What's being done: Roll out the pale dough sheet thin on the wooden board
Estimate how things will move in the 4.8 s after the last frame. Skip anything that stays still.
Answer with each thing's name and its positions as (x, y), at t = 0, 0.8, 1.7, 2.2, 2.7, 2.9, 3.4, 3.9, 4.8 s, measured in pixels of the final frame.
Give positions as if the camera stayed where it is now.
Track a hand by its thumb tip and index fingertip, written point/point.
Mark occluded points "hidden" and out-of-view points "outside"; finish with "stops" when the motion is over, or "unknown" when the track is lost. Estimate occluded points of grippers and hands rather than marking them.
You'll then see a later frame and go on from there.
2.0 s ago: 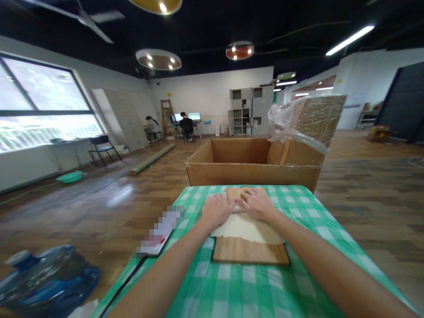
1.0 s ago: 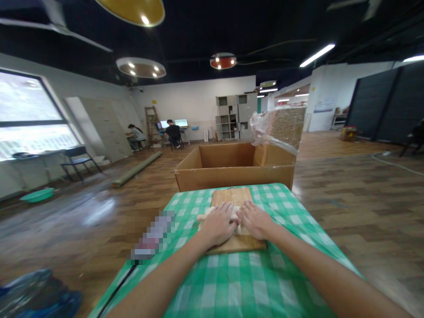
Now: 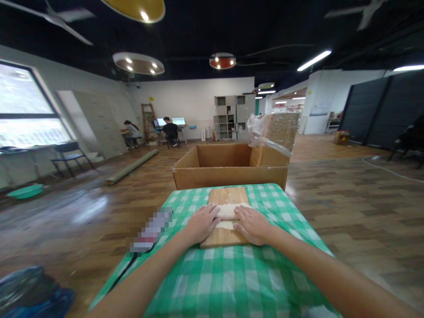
wooden rolling pin: (227, 215) (237, 217) (249, 188) (249, 192) (250, 186) (267, 175) (246, 188) (226, 206) (221, 198)
pale dough sheet: (227, 219) (233, 217) (227, 216) (228, 215) (228, 208) (227, 192) (231, 213) (226, 214) (226, 214)
left hand: (221, 218)/(223, 209) (221, 207)/(223, 197) (210, 208)/(205, 200) (210, 212)/(208, 210) (209, 199)/(209, 201) (204, 196)/(207, 195) (209, 205)/(209, 197) (192, 196)/(195, 191) (213, 193)/(217, 189)
right hand: (233, 225)/(233, 212) (250, 227)/(252, 227) (246, 200)/(249, 205) (247, 209)/(251, 210) (246, 204)/(252, 207) (250, 191)/(257, 197) (250, 198)/(256, 204) (234, 211)/(240, 211) (224, 189)/(229, 187)

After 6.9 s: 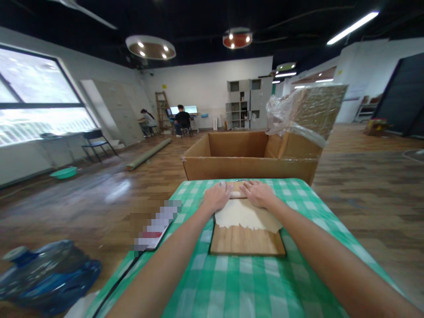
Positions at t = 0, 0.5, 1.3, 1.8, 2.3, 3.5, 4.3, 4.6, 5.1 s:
wooden rolling pin: (237, 194) (239, 207) (235, 192) (235, 196) (240, 208) (236, 193) (242, 204) (239, 198) (236, 191)
left hand: (230, 188)/(227, 188) (230, 216)/(226, 205) (228, 181)/(229, 181) (225, 191)/(228, 187) (235, 219)/(227, 201) (231, 190)/(231, 187) (240, 204)/(231, 202) (236, 194)/(235, 190) (236, 187)/(236, 182)
right hand: (241, 190)/(241, 186) (247, 228)/(251, 202) unknown

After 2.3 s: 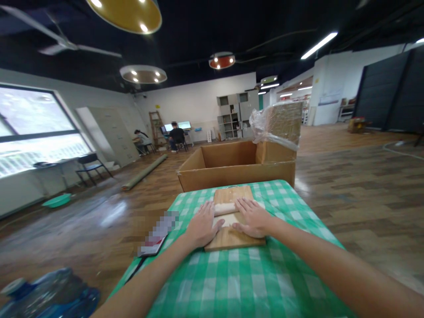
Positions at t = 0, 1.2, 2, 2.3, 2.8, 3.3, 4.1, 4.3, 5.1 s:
wooden rolling pin: (227, 208) (226, 198) (229, 205) (227, 201) (226, 196) (227, 200) (227, 201) (227, 198) (228, 197)
left hand: (222, 218)/(216, 204) (221, 195)/(221, 193) (226, 205)/(220, 205) (225, 198)/(224, 195) (226, 192)/(226, 188) (225, 196)/(224, 194) (226, 197)/(226, 196) (227, 193)/(224, 192) (227, 194)/(226, 192)
right hand: (232, 224)/(235, 202) (228, 195)/(230, 191) (229, 216)/(234, 198) (226, 199)/(231, 192) (225, 191)/(229, 187) (225, 196)/(230, 190) (225, 199)/(230, 194) (225, 197)/(230, 191) (225, 195)/(230, 190)

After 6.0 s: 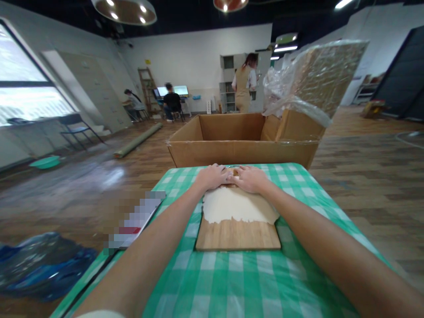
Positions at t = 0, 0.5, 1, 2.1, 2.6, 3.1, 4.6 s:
wooden rolling pin: (231, 181) (232, 180) (232, 179) (228, 199) (226, 199) (223, 182) (229, 203)
left hand: (230, 175)/(227, 173) (230, 177)/(229, 174) (230, 178)/(229, 175) (221, 202)/(221, 196) (219, 202)/(218, 193) (219, 177)/(220, 172) (224, 198)/(226, 192)
right hand: (228, 178)/(235, 172) (228, 178)/(237, 173) (228, 178)/(236, 173) (229, 224)/(234, 194) (228, 215)/(235, 190) (223, 175)/(227, 174) (231, 201)/(233, 193)

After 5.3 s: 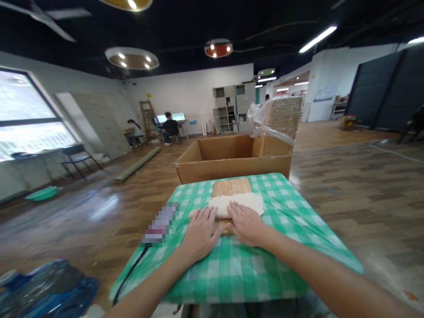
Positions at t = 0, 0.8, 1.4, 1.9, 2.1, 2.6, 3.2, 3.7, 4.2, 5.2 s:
wooden rolling pin: (223, 214) (224, 205) (221, 197) (226, 195) (233, 188) (246, 184) (250, 208) (237, 193) (232, 185) (232, 183)
pale dough sheet: (233, 204) (233, 204) (233, 204) (233, 204) (233, 204) (233, 204) (231, 218) (234, 220) stops
left hand: (220, 227)/(219, 210) (220, 200)/(220, 197) (220, 187)/(221, 186) (224, 206)/(226, 195) (227, 203)/(229, 196) (232, 206)/(230, 195) (225, 201)/(218, 191) (228, 206)/(224, 197) (224, 204)/(215, 200) (220, 194)/(218, 185)
right hand: (227, 225)/(227, 209) (224, 198)/(231, 193) (219, 194)/(226, 191) (228, 199)/(230, 198) (239, 191)/(239, 191) (246, 195)/(252, 193) (248, 221)/(254, 219) (237, 197)/(245, 201) (232, 188)/(237, 193) (233, 189)/(238, 191)

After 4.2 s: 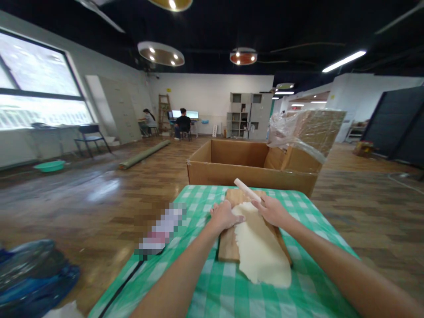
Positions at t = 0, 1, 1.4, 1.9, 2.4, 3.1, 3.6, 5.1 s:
wooden rolling pin: (255, 198) (256, 196) (250, 199) (248, 208) (250, 201) (249, 198) (255, 210) (249, 197)
pale dough sheet: (258, 245) (257, 240) (253, 235) stops
left hand: (245, 219)/(232, 212) (240, 205)/(238, 194) (233, 201)/(231, 195) (244, 208)/(241, 199) (242, 198)/(243, 194) (242, 193)/(243, 189) (243, 219)/(243, 207) (244, 192)/(241, 190)
right hand: (255, 202)/(259, 208) (257, 203)/(262, 206) (256, 207)/(260, 208) (257, 208)/(255, 201) (255, 194)/(257, 193) (256, 191)/(258, 192) (266, 225)/(266, 206) (253, 193)/(255, 192)

